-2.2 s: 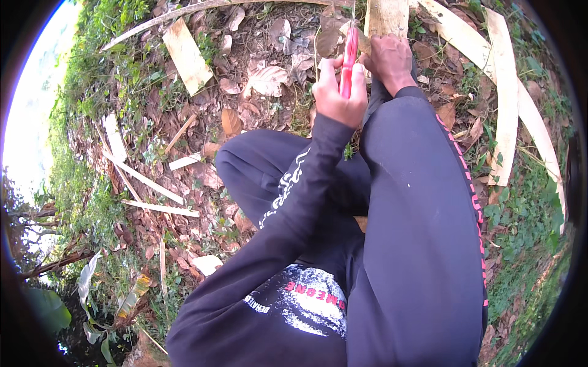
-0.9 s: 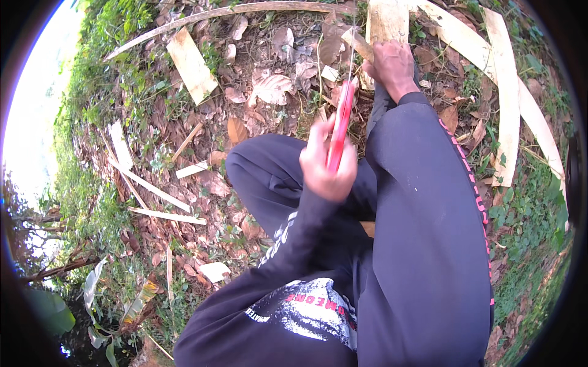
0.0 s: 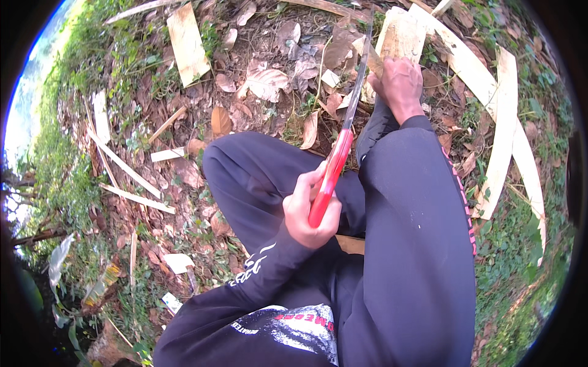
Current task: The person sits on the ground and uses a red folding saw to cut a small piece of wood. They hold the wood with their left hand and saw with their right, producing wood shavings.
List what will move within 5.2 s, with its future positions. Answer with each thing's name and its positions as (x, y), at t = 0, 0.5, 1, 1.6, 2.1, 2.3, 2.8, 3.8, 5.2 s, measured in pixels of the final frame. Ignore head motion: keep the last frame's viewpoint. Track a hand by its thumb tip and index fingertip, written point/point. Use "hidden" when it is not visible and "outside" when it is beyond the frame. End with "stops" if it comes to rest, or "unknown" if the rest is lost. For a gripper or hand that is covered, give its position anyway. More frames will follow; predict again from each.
red-handled hand saw: (346, 133) (356, 104) (354, 68) (359, 98) (349, 130) (360, 77) (357, 57) (343, 105) (332, 121)
left hand: (329, 173)/(327, 153) (349, 151)/(344, 132) (349, 113)/(343, 99) (347, 159)/(340, 133) (335, 181)/(329, 159) (350, 133)/(344, 116) (346, 107)/(345, 96) (329, 152)/(329, 141) (319, 161)/(318, 149)
right hand: (372, 75)/(387, 69) (375, 75)/(390, 70) (369, 74)/(380, 68) (372, 76)/(387, 71) (370, 75)/(381, 69) (367, 73)/(378, 68) stops

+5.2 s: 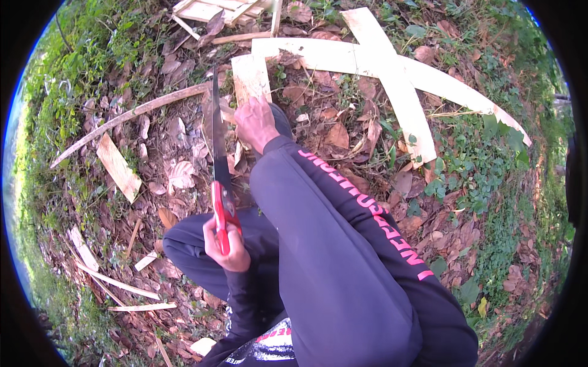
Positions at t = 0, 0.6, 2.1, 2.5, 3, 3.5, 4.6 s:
red-handled hand saw: (220, 182) (211, 130) (232, 197) (229, 191) (229, 185) (220, 154) (219, 157)
left hand: (227, 214)/(221, 206) (222, 174)/(216, 168) (244, 231)/(233, 216) (241, 223)/(228, 211) (240, 223)/(228, 208) (228, 196)/(219, 186) (240, 201)/(226, 187)
right hand: (244, 121)/(247, 116) (241, 120)/(244, 117) (244, 123)/(253, 110) (247, 120)/(255, 109) (245, 123)/(253, 110) (243, 123)/(250, 111) (250, 118)/(257, 107)

